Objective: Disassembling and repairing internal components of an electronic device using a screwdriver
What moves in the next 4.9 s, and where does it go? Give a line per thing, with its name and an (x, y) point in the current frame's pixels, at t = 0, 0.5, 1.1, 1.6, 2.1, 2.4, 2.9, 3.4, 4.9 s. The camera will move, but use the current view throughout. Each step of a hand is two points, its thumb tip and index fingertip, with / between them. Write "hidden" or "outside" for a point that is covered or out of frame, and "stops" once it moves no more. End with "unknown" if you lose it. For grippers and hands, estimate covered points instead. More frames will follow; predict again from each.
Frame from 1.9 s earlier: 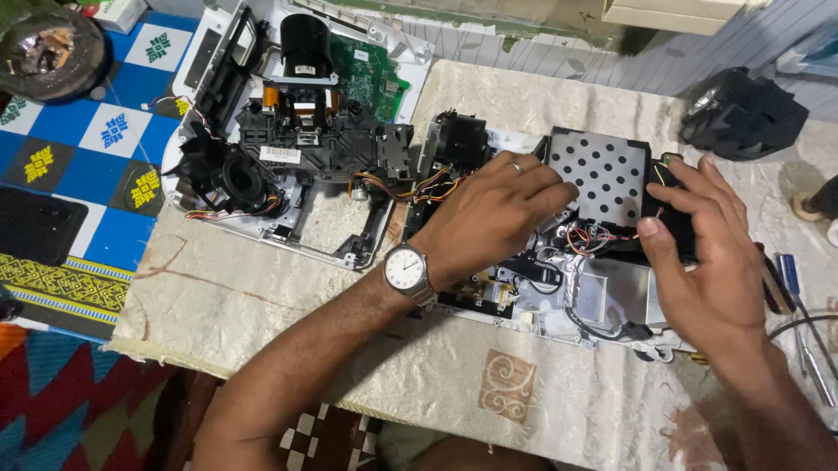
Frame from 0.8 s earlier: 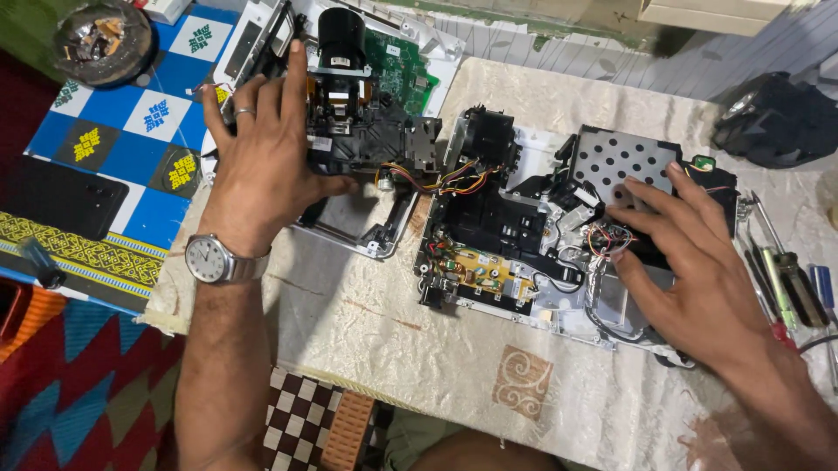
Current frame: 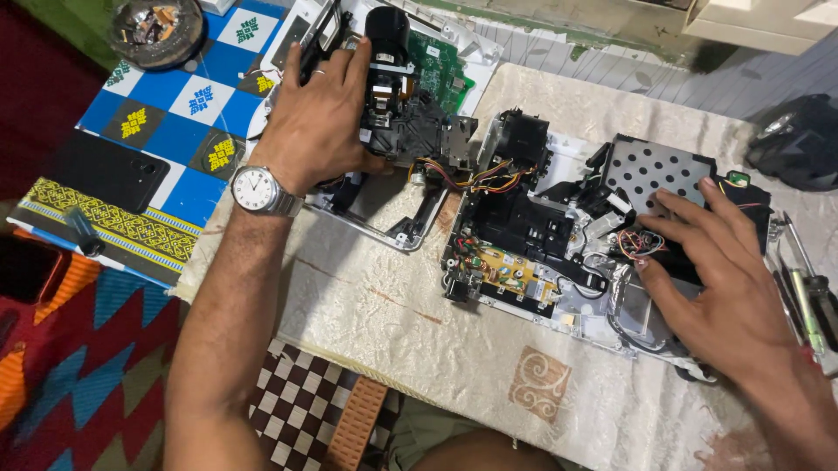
black projector lens and optical assembly: (381, 109) (376, 93) (403, 84) (545, 238) (551, 240) (558, 234) (563, 226) (562, 220) (554, 230)
left hand: (395, 175)/(365, 37) (383, 158)/(354, 5) (396, 155)/outside (503, 311)/(543, 155) (519, 309)/(548, 159) (544, 301)/(559, 153) (544, 291)/(563, 149) (535, 291)/(557, 149) (540, 293)/(574, 160)
right hand: (648, 264)/(645, 221) (647, 266)/(645, 221) (669, 255)/(684, 209) (622, 352)/(638, 257) (600, 348)/(622, 257) (613, 357)/(644, 250) (618, 333)/(656, 240) (613, 329)/(648, 239) (605, 320)/(639, 252)

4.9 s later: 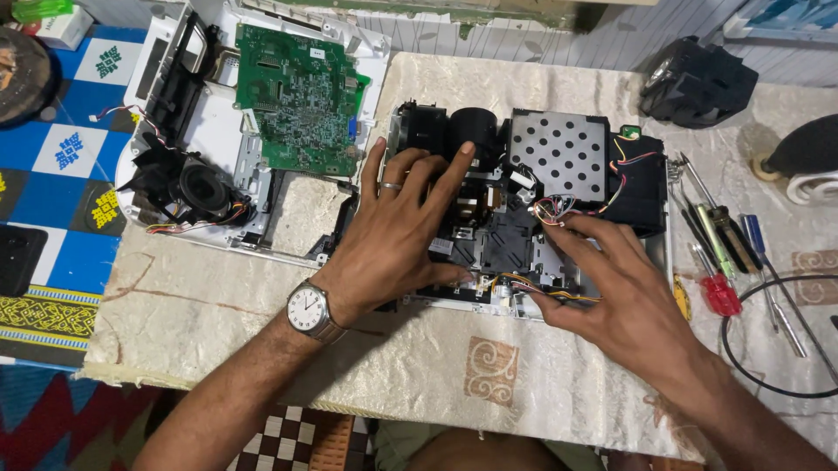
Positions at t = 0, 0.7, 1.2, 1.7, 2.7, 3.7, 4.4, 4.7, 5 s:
left hand: (471, 282)/(465, 146) (461, 282)/(471, 138) (453, 271)/(473, 152) (447, 260)/(455, 142) (461, 276)/(476, 164) (464, 271)/(462, 167) (459, 273)/(449, 186) (460, 275)/(453, 184) (460, 273)/(452, 198)
right hand: (535, 296)/(549, 225) (545, 306)/(565, 237) (561, 287)/(557, 251) (564, 280)/(558, 253) (543, 291)/(548, 258) (536, 305)/(541, 252) (530, 305)/(530, 266) (524, 303)/(536, 264) (519, 297)/(535, 262)

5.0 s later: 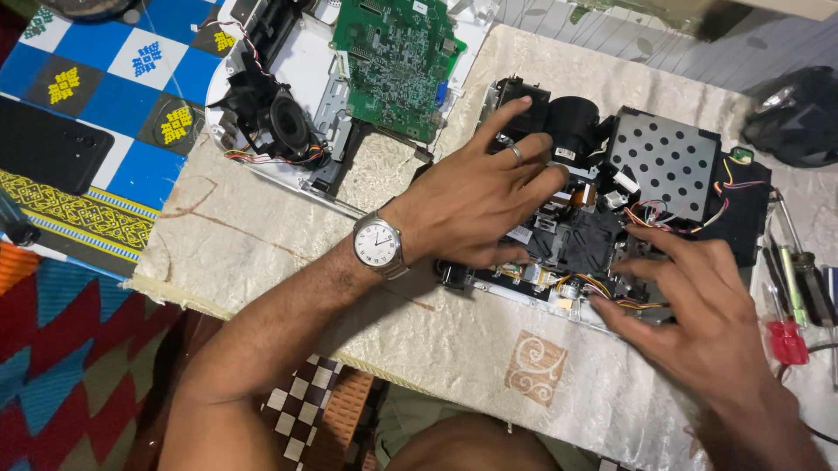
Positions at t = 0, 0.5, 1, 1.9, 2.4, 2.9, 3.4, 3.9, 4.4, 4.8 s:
left hand: (530, 263)/(548, 184) (532, 264)/(558, 169) (535, 263)/(556, 171) (538, 262)/(562, 170) (537, 263)/(563, 169) (539, 264)/(568, 171) (537, 262)/(570, 167) (534, 260)/(574, 162) (540, 262)/(578, 167) (536, 259)/(580, 168)

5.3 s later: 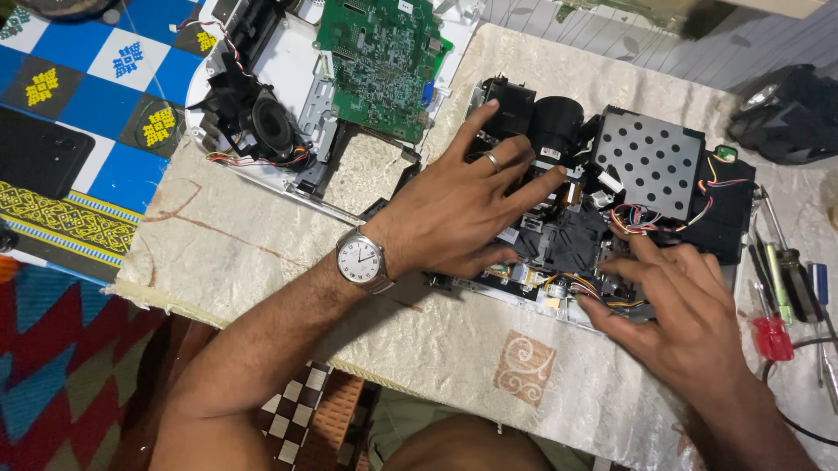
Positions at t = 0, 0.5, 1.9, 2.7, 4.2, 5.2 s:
yellow-handled screwdriver: hidden hidden (765, 324) (765, 324) outside outside
left hand: (517, 264)/(565, 170) (519, 263)/(563, 166) (511, 259)/(534, 239) (517, 270)/(563, 240) (775, 196)/(767, 210) (741, 213)/(728, 218)
right hand: (579, 295)/(607, 271) (581, 298)/(608, 271) (799, 280)/(805, 324) (758, 301)/(765, 288) outside outside

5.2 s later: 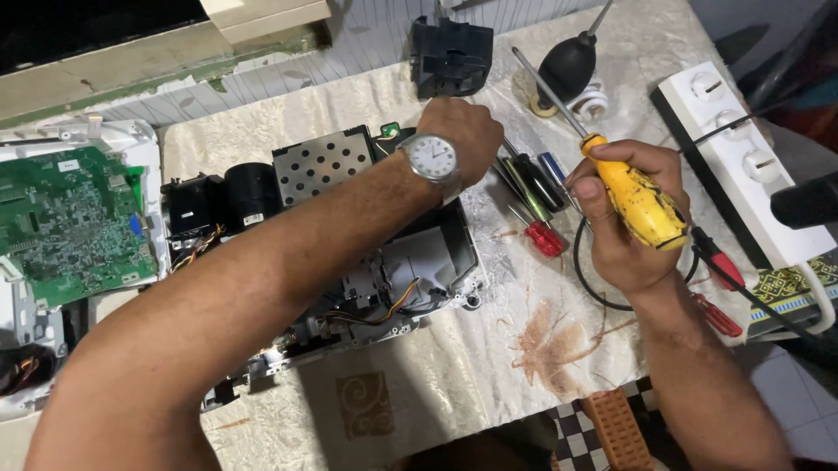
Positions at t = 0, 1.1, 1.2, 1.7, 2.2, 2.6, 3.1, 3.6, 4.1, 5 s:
yellow-handled screwdriver: (600, 150) (445, 171) (385, 175) (262, 160) (224, 162) (189, 166) (241, 158) (94, 254) (63, 315) (123, 318)
small metal screw: hidden (207, 242) (182, 229) (131, 234) (127, 232) (110, 237) (160, 259) (212, 304) (189, 368) (207, 366)
left hand: (469, 151)/(467, 159) (198, 256)/(206, 240) (170, 247)/(186, 226) (119, 250)/(134, 221) (97, 241)/(130, 220) (91, 251)/(106, 227) (158, 277)/(162, 250) (221, 331)/(232, 293) (148, 325)/(213, 302) (101, 289)/(163, 258)
right hand: (585, 182)/(604, 155) (537, 137)/(517, 119) (482, 125)/(472, 114) (386, 90)/(378, 87) (352, 87)/(350, 83) (311, 83)/(335, 76) (354, 70)/(357, 88) (240, 156)/(264, 108) (198, 263)/(217, 217) (210, 299)/(217, 255)

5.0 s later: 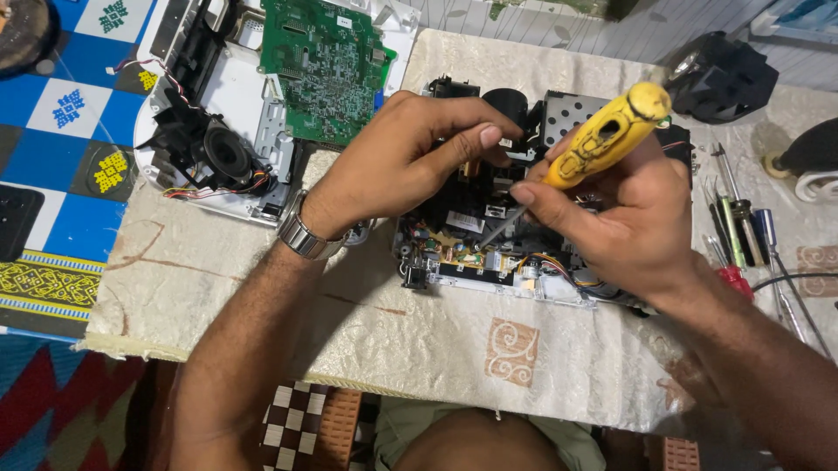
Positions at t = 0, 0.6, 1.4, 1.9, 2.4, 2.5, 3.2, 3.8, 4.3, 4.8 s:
yellow-handled screwdriver: (570, 167) (554, 213) (569, 215) (561, 217) (571, 222) (582, 221) outside outside (809, 189) (782, 194)
left hand: (503, 135)/(521, 136) (534, 236)/(552, 115) (540, 169)/(556, 139) (540, 141)/(543, 139) (528, 134)/(537, 134) (527, 132)/(535, 131) (677, 206)/(688, 205) (732, 140)/(747, 144) (714, 141)/(731, 134) (704, 147)/(721, 146)
right hand: (524, 191)/(551, 155) (499, 246)/(530, 208) (517, 247)/(536, 196) (508, 247)/(538, 209) (511, 243)/(532, 218) (524, 244)/(547, 206) outside outside (783, 198)/(812, 197) (777, 203)/(789, 216)

